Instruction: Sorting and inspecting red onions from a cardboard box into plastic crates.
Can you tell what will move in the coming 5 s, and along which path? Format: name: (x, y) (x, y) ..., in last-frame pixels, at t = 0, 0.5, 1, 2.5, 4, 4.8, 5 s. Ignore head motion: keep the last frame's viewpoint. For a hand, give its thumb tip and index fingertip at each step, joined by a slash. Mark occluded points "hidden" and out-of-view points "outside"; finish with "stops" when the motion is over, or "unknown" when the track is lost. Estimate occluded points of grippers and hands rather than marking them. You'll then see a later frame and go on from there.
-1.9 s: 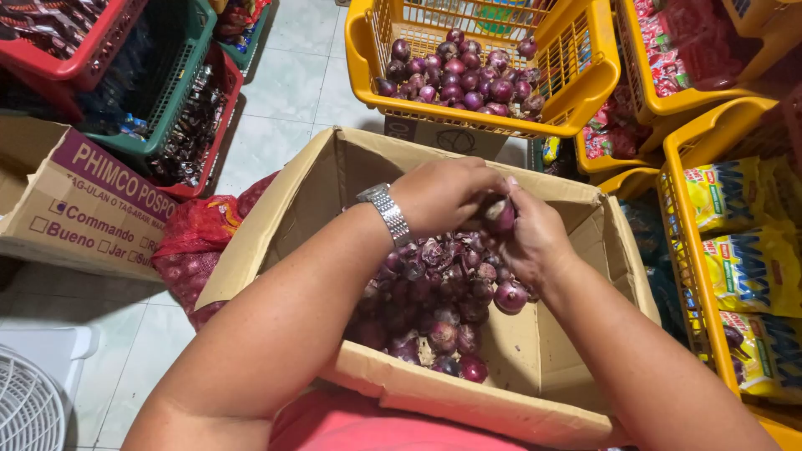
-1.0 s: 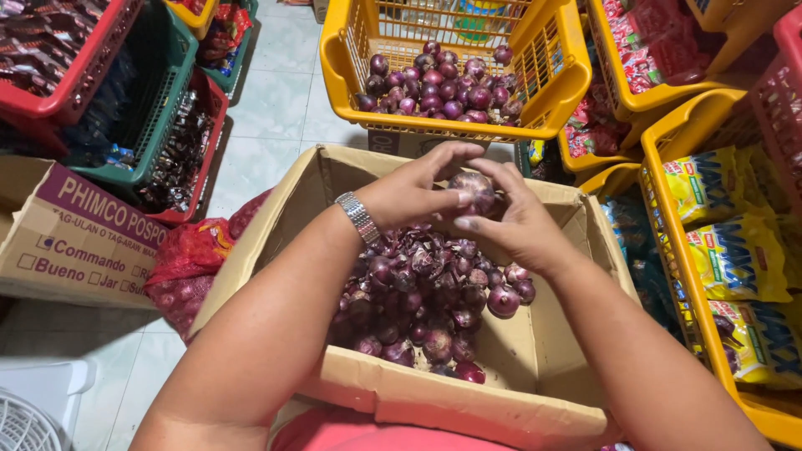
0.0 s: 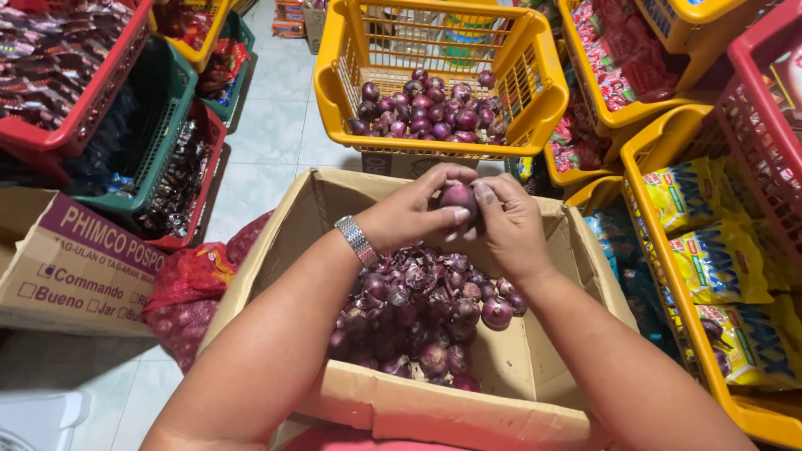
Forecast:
dark purple onion: (457, 200) (456, 197) (445, 186) (482, 184) (452, 216) (461, 215) (475, 206)
left hand: (463, 216)/(475, 177) (465, 223)/(479, 178) (447, 180)/(463, 163) (452, 177)/(465, 159) (446, 187)/(442, 184) (433, 173)/(437, 159) (444, 230)/(454, 213)
right hand: (480, 188)/(466, 191) (489, 184)/(477, 191) (476, 222)/(470, 209) (469, 200)/(482, 166) (467, 202)/(451, 206) (484, 185)/(456, 209) (484, 190)/(470, 201)

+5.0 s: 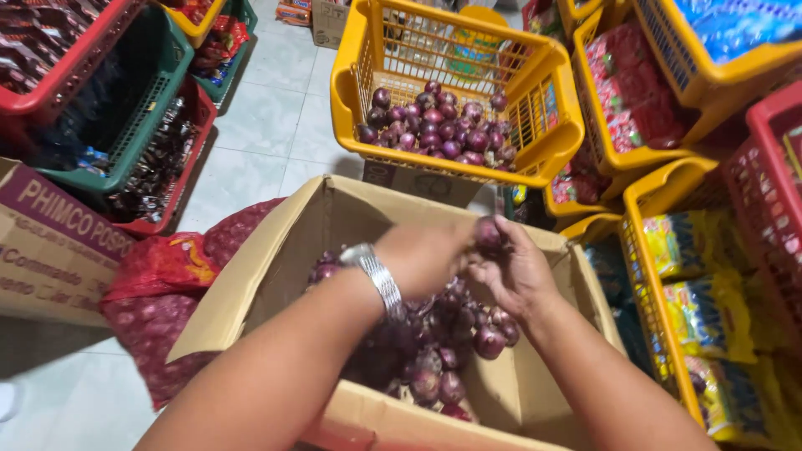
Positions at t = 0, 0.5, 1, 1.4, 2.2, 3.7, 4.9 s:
dark purple onion: (489, 234) (481, 181) hidden hidden hidden hidden hidden
large round red onion: (489, 342) (489, 342) (489, 342) (489, 342) hidden (482, 240) (481, 236)
left hand: (462, 258)/(473, 242) (475, 407)/(497, 393) (469, 380)/(479, 372) (441, 379)/(450, 371) (436, 278)/(454, 273) (456, 247)/(475, 223) (459, 247)/(463, 232)
right hand: (501, 219)/(485, 228) (479, 164)/(480, 176) (412, 169)/(405, 133) (454, 329)/(436, 297) (493, 354)/(488, 336) (491, 251)/(474, 218) (469, 254)/(483, 208)

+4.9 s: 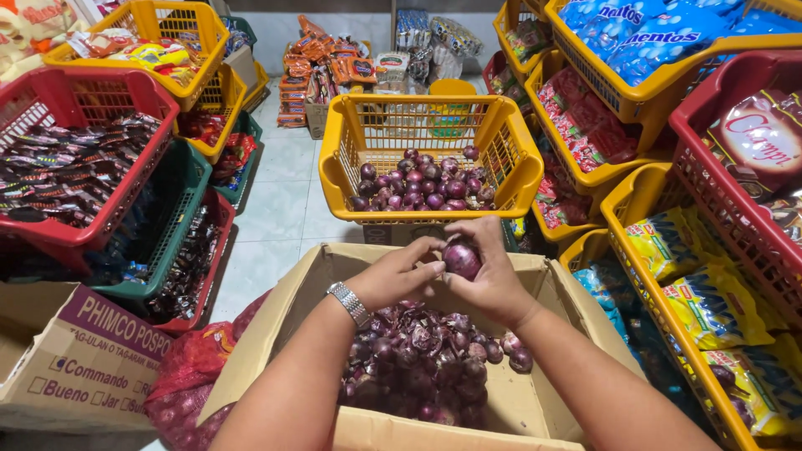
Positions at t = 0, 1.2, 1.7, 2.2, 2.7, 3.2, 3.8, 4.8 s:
large round red onion: (461, 259) (459, 245) (453, 249) (454, 250) (441, 246) (441, 252) (450, 260) (450, 250)
left hand: (441, 272)/(445, 259) (436, 255)/(439, 228) (429, 249)/(426, 239) (446, 268)/(433, 233) (433, 256)/(443, 220) (424, 250)/(449, 224) (448, 275)/(447, 232) (442, 260)/(443, 228)
right hand: (449, 276)/(449, 234) (460, 266)/(456, 224) (451, 265)/(448, 228) (444, 274)/(451, 229) (464, 263)/(456, 230) (472, 254)/(463, 238) (456, 249)/(444, 254) (447, 272)/(444, 228)

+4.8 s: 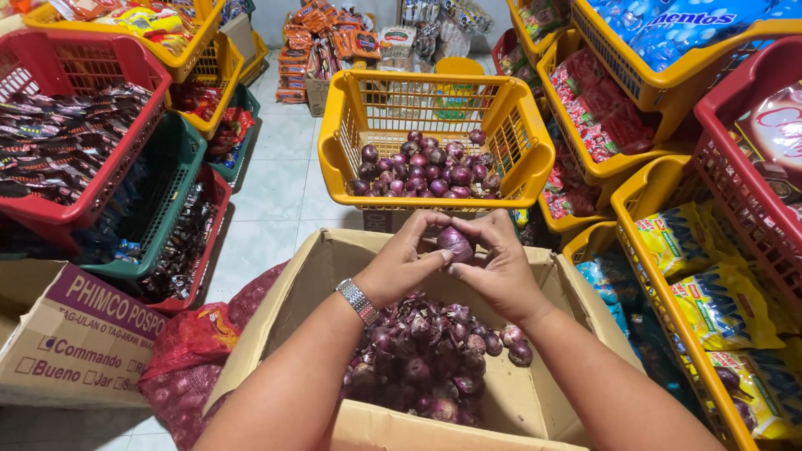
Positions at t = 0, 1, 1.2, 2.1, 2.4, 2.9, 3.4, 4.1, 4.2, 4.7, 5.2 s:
large round red onion: (455, 246) (461, 259) (466, 261) (455, 266) (458, 260) (467, 260) (443, 262) (448, 212) (443, 194) (405, 183) (367, 171)
pale pinkish red onion: (513, 336) (513, 336) (513, 336) (513, 336) (513, 336) (513, 336) (513, 336) (513, 336) (513, 336) (513, 336) (493, 318)
left hand: (447, 257)/(450, 223) (439, 261)/(449, 238) (437, 270)/(448, 249) (437, 258)/(436, 246) (423, 250)/(420, 242) (430, 283)/(444, 260) (434, 282)/(435, 249) (435, 314)/(442, 293) (431, 318)/(448, 302) (433, 314)/(450, 307) (442, 312)/(460, 304)
right hand: (452, 270)/(451, 223) (453, 276)/(450, 241) (462, 276)/(454, 245) (461, 287)/(445, 251) (467, 284)/(449, 246) (470, 246)/(465, 242) (440, 279)/(430, 252) (444, 219)/(441, 213) (438, 202)/(437, 197) (459, 259)/(457, 269) (496, 337)/(500, 345)

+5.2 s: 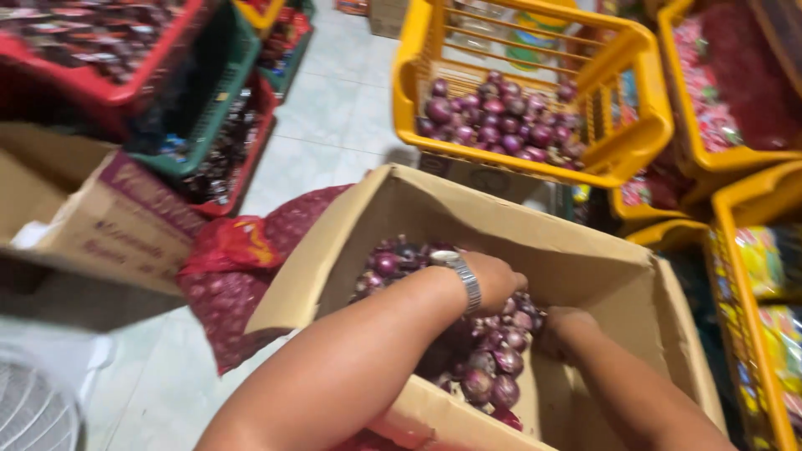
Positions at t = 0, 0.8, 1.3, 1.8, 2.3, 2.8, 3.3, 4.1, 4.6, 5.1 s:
pale pinkish red onion: (539, 303) (514, 260) (534, 240) (560, 228) (546, 227) (550, 233) (540, 242) (548, 231) stops
left hand: (500, 296)/(519, 290) (511, 251)/(516, 233) (522, 262)/(547, 224) (537, 243)/(540, 219) (545, 246)/(551, 210) (539, 253)/(564, 207) (531, 248)/(560, 220) (557, 258)/(565, 217) (547, 261)/(567, 206) (557, 255)/(571, 203)
right hand: (537, 323)/(541, 332) (537, 244)/(514, 246) (558, 228)/(547, 230) (574, 252)/(563, 214) (577, 251)/(567, 214) (564, 269)/(577, 215) (550, 275)/(551, 232) (582, 224)/(573, 224) (569, 224)/(559, 239) (582, 224)/(561, 228)

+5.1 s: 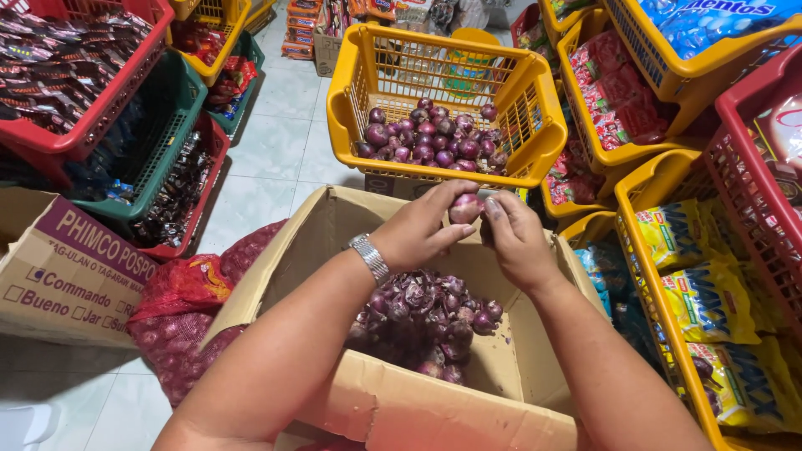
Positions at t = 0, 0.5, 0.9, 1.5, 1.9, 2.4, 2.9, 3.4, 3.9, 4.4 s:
pale pinkish red onion: (465, 210) (459, 218) (446, 203) (480, 213) (476, 216) (471, 218) (477, 215) (480, 220) (471, 221) (465, 210)
left hand: (470, 229)/(473, 183) (449, 198)/(480, 199) (438, 186)/(463, 195) (465, 226)/(476, 192) (463, 224)/(472, 198) (470, 237)/(473, 202) (461, 233)/(474, 192) (468, 230)/(474, 200) (464, 212)/(459, 207) (446, 180)/(442, 179)
right hand: (490, 204)/(474, 210) (500, 213)/(487, 216) (475, 282)/(467, 272) (467, 234)/(478, 183) (468, 234)/(476, 192) (470, 236)/(468, 194) (474, 230)/(477, 193) (465, 239)/(474, 199) (454, 232)/(472, 208) (451, 229)/(472, 200)

